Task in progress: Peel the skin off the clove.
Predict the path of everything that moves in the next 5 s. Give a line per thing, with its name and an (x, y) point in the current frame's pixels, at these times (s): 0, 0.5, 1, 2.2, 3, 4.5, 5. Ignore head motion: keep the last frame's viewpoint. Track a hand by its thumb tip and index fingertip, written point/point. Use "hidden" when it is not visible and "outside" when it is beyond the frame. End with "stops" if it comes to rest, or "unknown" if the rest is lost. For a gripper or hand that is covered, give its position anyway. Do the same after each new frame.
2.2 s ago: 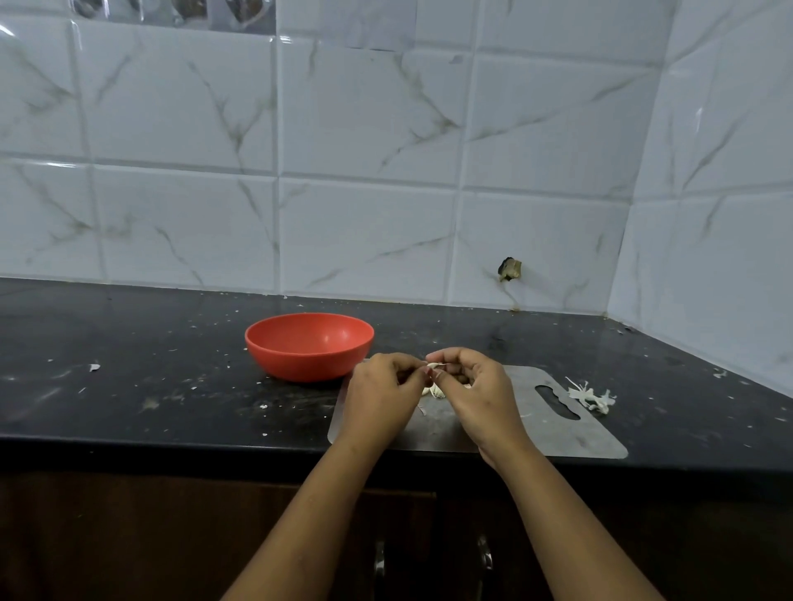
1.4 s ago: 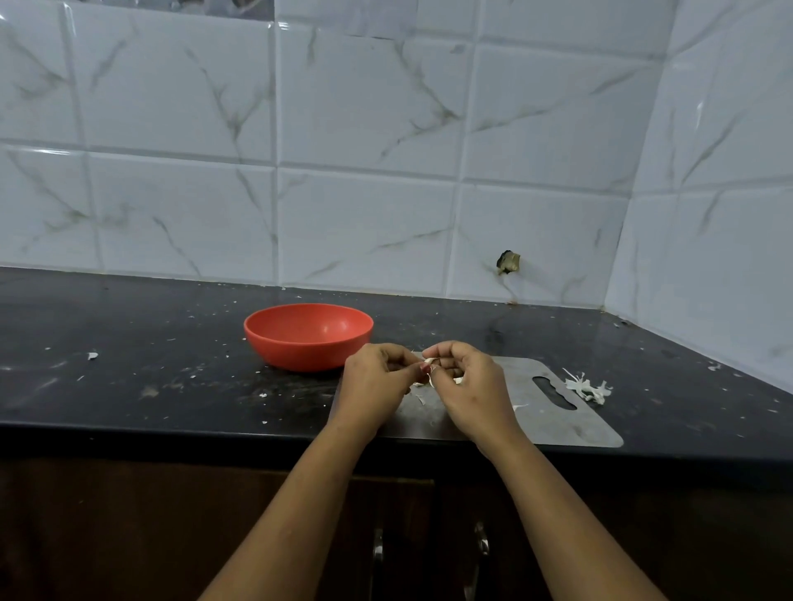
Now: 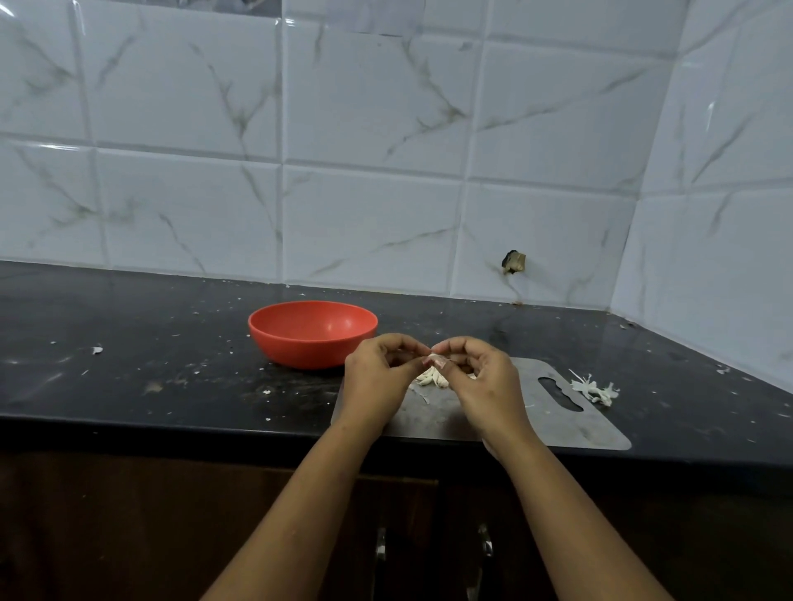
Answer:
right hand: (433, 358)/(431, 353) (436, 360)/(433, 355) (431, 359)/(430, 352) (432, 360)/(432, 350) (444, 364)/(466, 357) (440, 353)/(434, 353) (443, 352)/(436, 356)

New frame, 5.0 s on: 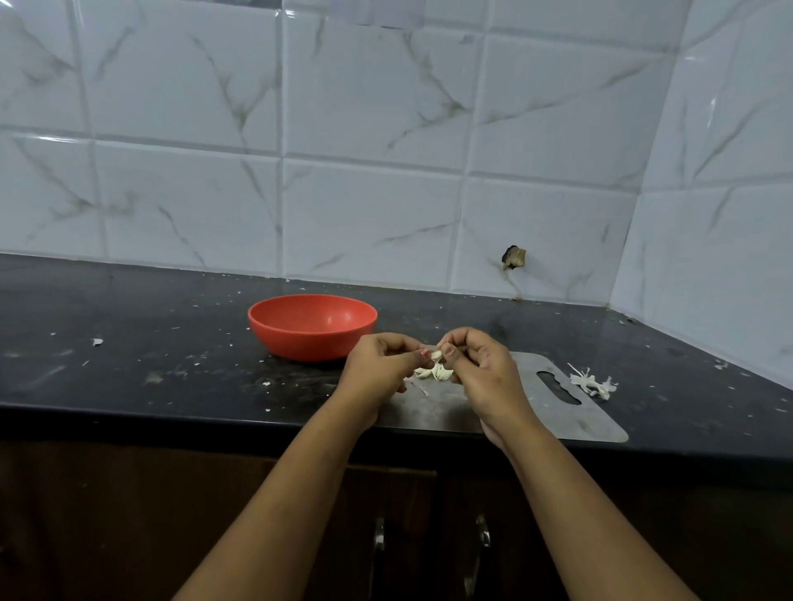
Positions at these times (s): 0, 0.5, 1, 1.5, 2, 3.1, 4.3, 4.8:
left hand: (429, 354)/(432, 356) (436, 352)/(441, 372) (422, 339)/(435, 348) (420, 341)/(428, 347) (415, 353)/(421, 344) (423, 361)/(452, 352) (432, 356)/(429, 358) (428, 353)/(430, 357)
right hand: (442, 345)/(435, 349) (444, 345)/(436, 349) (436, 344)/(429, 347) (428, 351)/(420, 361) (445, 366)/(430, 357) (432, 353)/(435, 344) (425, 354)/(423, 351) (424, 355)/(427, 351)

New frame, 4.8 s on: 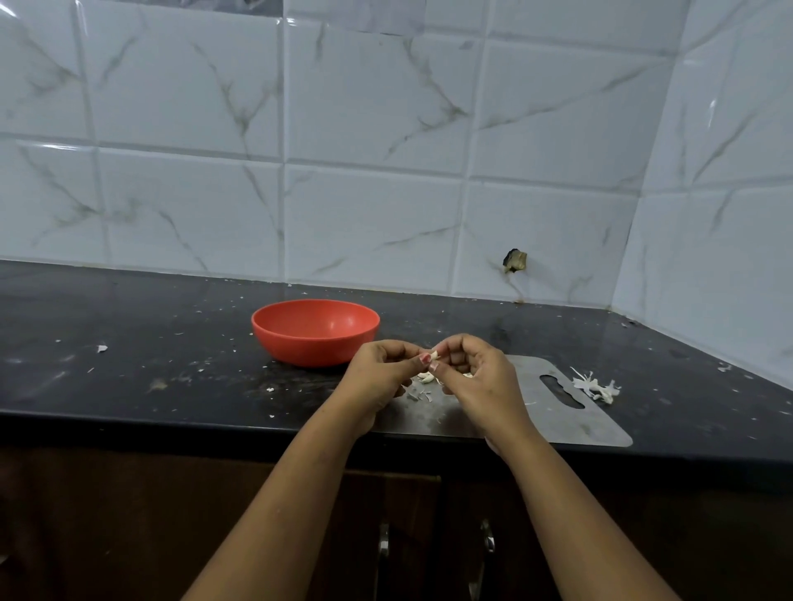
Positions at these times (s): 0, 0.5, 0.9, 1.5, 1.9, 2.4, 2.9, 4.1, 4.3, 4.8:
small garlic clove: (432, 357) (431, 356) (433, 355) (434, 357) (438, 358) (434, 360) (436, 361) (414, 355) (421, 357) (426, 359)
left hand: (431, 358)/(433, 362) (431, 353)/(432, 359) (430, 359)/(437, 359) (430, 352)/(437, 355) (437, 359)/(443, 352) (430, 363)/(430, 358) (434, 358)/(435, 356) (410, 354)/(410, 355) (419, 353)/(419, 355) (427, 363)/(424, 351)
right hand: (427, 360)/(430, 356) (427, 355)/(432, 360) (433, 351)/(435, 355) (433, 356)/(430, 350) (439, 358)/(434, 351) (435, 361)/(428, 350) (440, 361)/(430, 353) (469, 361)/(439, 354) (431, 356)/(422, 341) (434, 365)/(433, 354)

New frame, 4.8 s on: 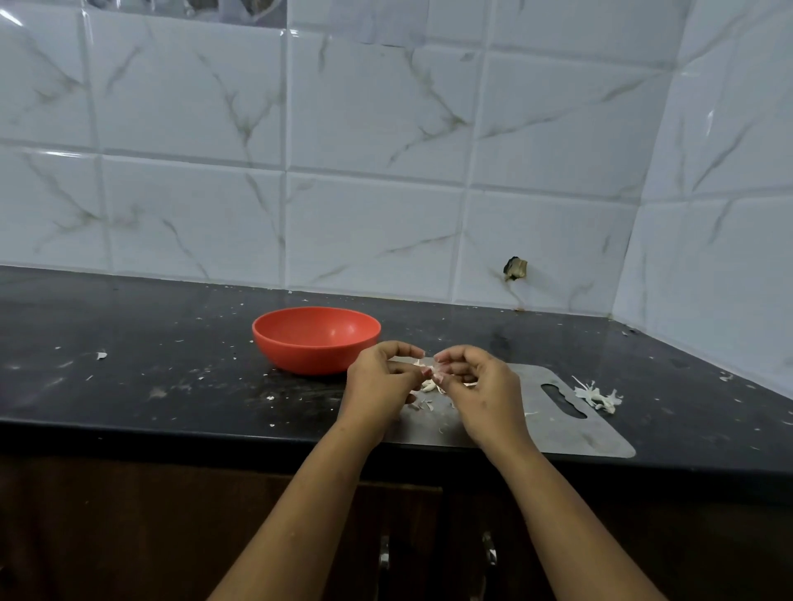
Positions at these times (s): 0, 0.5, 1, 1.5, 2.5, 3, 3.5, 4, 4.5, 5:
small garlic clove: (428, 368) (425, 367) (348, 333) hidden hidden hidden hidden hidden hidden hidden
left hand: (428, 371)/(425, 360) (422, 365)/(417, 336) (347, 329)/(344, 300) (326, 325)/(338, 290) (369, 377)/(395, 352) (400, 389)/(412, 377) (402, 392)/(416, 380) (402, 391)/(415, 380) (408, 391)/(418, 384) (413, 390)/(423, 389)
right hand: (435, 374)/(434, 363) (431, 365)/(449, 342) (446, 381)/(418, 375) (446, 366)/(435, 363) (441, 350)/(423, 350) (430, 393)/(423, 388) (439, 394)/(445, 379) (430, 386)/(422, 369) (432, 392)/(420, 377) (432, 395)/(424, 382)

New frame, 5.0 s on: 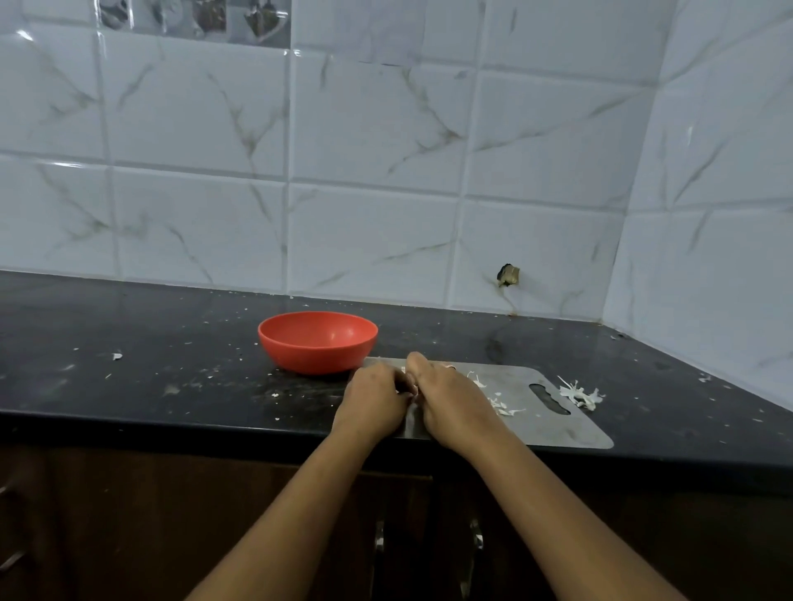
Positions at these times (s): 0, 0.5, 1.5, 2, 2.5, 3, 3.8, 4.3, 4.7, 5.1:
left hand: (408, 388)/(416, 387) (419, 384)/(428, 388) (430, 372)/(423, 389) (432, 377)/(421, 388) (426, 392)/(419, 402) (428, 369)/(431, 378) (415, 379)/(421, 374) (422, 370)/(424, 364) stops
right hand: (425, 393)/(417, 380) (428, 376)/(425, 369) (434, 371)/(427, 370) (431, 374)/(426, 377) (430, 375)/(424, 382) (442, 370)/(427, 369) (442, 372)/(431, 367) (430, 382)/(421, 365) (430, 374)/(421, 370) (430, 379)/(422, 376)

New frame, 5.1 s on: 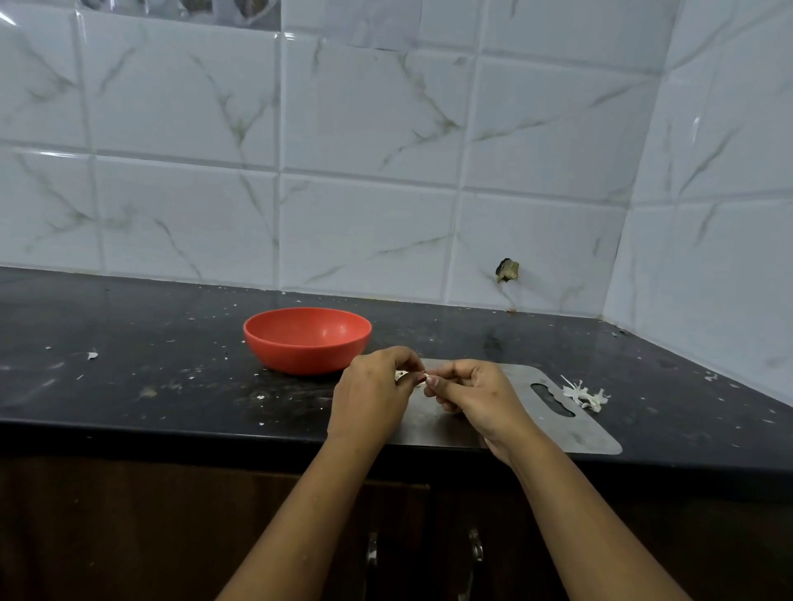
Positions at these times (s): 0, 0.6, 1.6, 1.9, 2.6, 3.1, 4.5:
slender garlic clove: (425, 377) (426, 378) (426, 376) (425, 376) (427, 373) (437, 365) (432, 374)
left hand: (421, 369)/(423, 364) (414, 363)/(420, 367) (421, 372)/(420, 369) (421, 371)/(416, 370) (414, 368)/(418, 373) (420, 375)/(421, 376) (419, 369)/(422, 389)
right hand: (426, 380)/(418, 377) (427, 379)/(419, 377) (427, 378)/(418, 369) (425, 378)/(419, 370) (431, 380)/(423, 372) (444, 369)/(440, 360) (437, 378)/(428, 367)

